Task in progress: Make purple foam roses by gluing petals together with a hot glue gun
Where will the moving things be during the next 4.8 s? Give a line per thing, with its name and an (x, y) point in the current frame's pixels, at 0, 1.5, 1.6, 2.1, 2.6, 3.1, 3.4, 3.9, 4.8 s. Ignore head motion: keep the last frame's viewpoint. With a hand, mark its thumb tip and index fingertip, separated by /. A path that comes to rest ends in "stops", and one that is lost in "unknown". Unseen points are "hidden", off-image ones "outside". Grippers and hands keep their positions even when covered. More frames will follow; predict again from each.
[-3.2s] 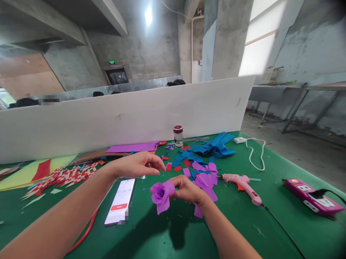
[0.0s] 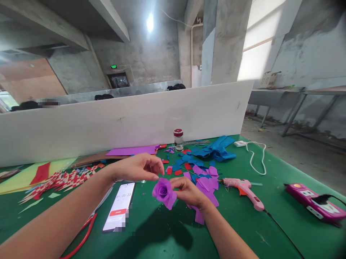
purple foam rose: (164, 192) (165, 192) (165, 192) (165, 188) (181, 164) (175, 173) (178, 168) (180, 161) (177, 158)
left hand: (160, 179)/(162, 179) (160, 181)/(162, 192) (160, 181)/(162, 192) (161, 169)/(164, 170) (157, 161)/(158, 164) (169, 175)/(169, 178) (169, 174)/(169, 176) (168, 169)/(168, 171) (179, 172)/(180, 175)
right hand: (167, 198)/(166, 199) (167, 197)/(165, 198) (167, 197)/(165, 198) (167, 197)/(169, 200) (175, 177)/(174, 176) (172, 175)/(169, 174) (173, 174)/(173, 179) (175, 173)/(173, 174) (177, 168)/(177, 167)

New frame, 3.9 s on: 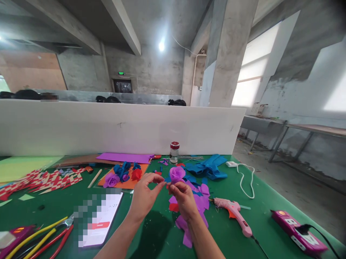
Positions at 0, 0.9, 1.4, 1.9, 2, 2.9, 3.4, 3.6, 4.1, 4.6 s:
purple foam rose: (177, 175) (174, 171) (170, 175) (164, 179) (164, 179) (169, 179) (167, 183) (167, 177) (169, 175) (170, 178)
left hand: (165, 182)/(164, 183) (174, 186)/(175, 189) (160, 181)/(161, 180) (158, 180)/(156, 180) (158, 180)/(154, 179) (157, 179)/(155, 180) (170, 189)/(168, 184) (168, 187)/(166, 186) (170, 187)/(170, 189) (167, 186)/(171, 186)
right hand: (170, 186)/(168, 187) (172, 182)/(173, 181) (169, 183)/(168, 185) (164, 188)/(164, 192) (164, 188)/(164, 191) (169, 187)/(167, 188) (167, 187)/(164, 185) (167, 186)/(165, 181) (169, 184)/(169, 185) (167, 189)/(168, 192)

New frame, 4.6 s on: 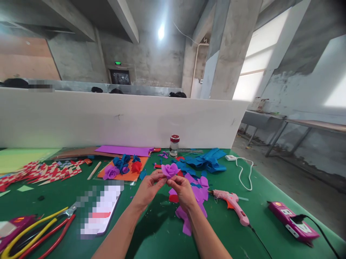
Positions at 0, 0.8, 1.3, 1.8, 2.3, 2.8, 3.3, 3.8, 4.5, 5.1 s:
purple foam rose: (170, 170) (169, 172) (165, 170) (161, 166) (162, 171) (164, 173) (163, 175) (161, 176) (157, 171) (158, 168)
left hand: (168, 179)/(171, 178) (171, 183)/(172, 179) (168, 178)/(168, 178) (164, 181)/(164, 177) (167, 181)/(165, 181) (164, 179)/(164, 180) (161, 177)/(161, 177) (161, 177)/(160, 178) (159, 174)/(157, 173) (160, 174)/(158, 168)
right hand: (167, 181)/(168, 184) (170, 183)/(167, 183) (166, 184)/(164, 184) (166, 182)/(165, 184) (164, 184)/(164, 187) (166, 179)/(164, 174) (174, 174)/(172, 181) (169, 179)/(169, 183) (209, 165)/(203, 173) (206, 187)/(205, 188)

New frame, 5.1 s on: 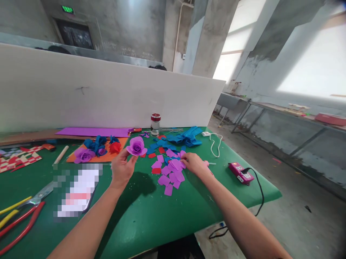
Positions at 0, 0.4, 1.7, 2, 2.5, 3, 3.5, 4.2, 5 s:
purple foam rose: (137, 147) (139, 147) (155, 156) stops
purple foam petal: (183, 154) (181, 154) (174, 167) (166, 187) (164, 197) (161, 199) stops
pink hot glue gun: (208, 165) (208, 165) (208, 165) (208, 165) (205, 168) (213, 162) (184, 190) (181, 196) (178, 196)
left hand: (139, 153)/(137, 148) (144, 155)/(141, 150) (164, 159)/(164, 162) (167, 187)/(164, 189) (161, 194)/(160, 198) stops
right hand: (183, 160)/(182, 161) (180, 164)/(180, 163) (178, 167)/(176, 160) (170, 188)/(169, 188) (210, 167)/(213, 171) (214, 168)/(214, 171) (189, 198)/(186, 192) (188, 205)/(183, 199) (187, 206)/(182, 202)

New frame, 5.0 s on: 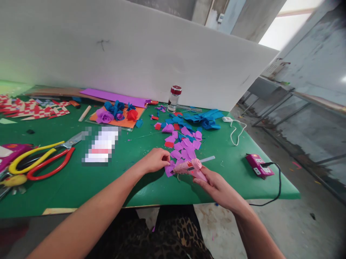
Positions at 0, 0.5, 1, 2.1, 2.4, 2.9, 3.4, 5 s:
purple foam petal: (170, 169) (170, 169) (171, 169) (171, 169) (172, 168) (170, 169) (169, 169) (173, 154)
pink hot glue gun: (192, 167) (194, 167) (196, 165) (195, 165) (200, 164) (192, 167) (192, 167) hidden
left hand: (168, 164)/(169, 166) (169, 164)/(169, 166) (169, 164)/(169, 166) (169, 164)/(169, 166) (169, 164)/(169, 166) (168, 164)/(170, 166) (168, 164)/(169, 166) (172, 152)/(167, 152)
right hand: (196, 178)/(191, 174) (198, 177)/(194, 175) (199, 177)/(195, 173) (198, 177)/(195, 176) (202, 175)/(198, 172) (195, 178)/(192, 177) (196, 178)/(194, 178) unknown

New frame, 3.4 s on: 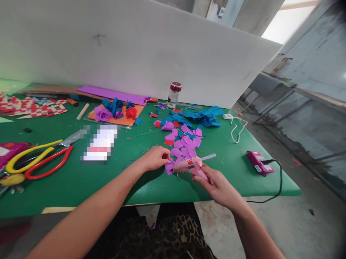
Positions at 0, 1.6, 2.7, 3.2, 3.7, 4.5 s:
purple foam rose: (168, 126) (168, 126) (168, 126) (167, 124) (170, 104) (175, 115)
purple foam petal: (169, 167) (172, 152) (182, 117) (184, 118) (188, 115) (179, 112)
pink hot glue gun: (192, 165) hidden (223, 150) stops
left hand: (168, 162)/(169, 164) (171, 150)/(166, 150) (153, 125)/(155, 127) (157, 129)/(158, 130) (160, 115)/(161, 114) (159, 122)/(160, 121)

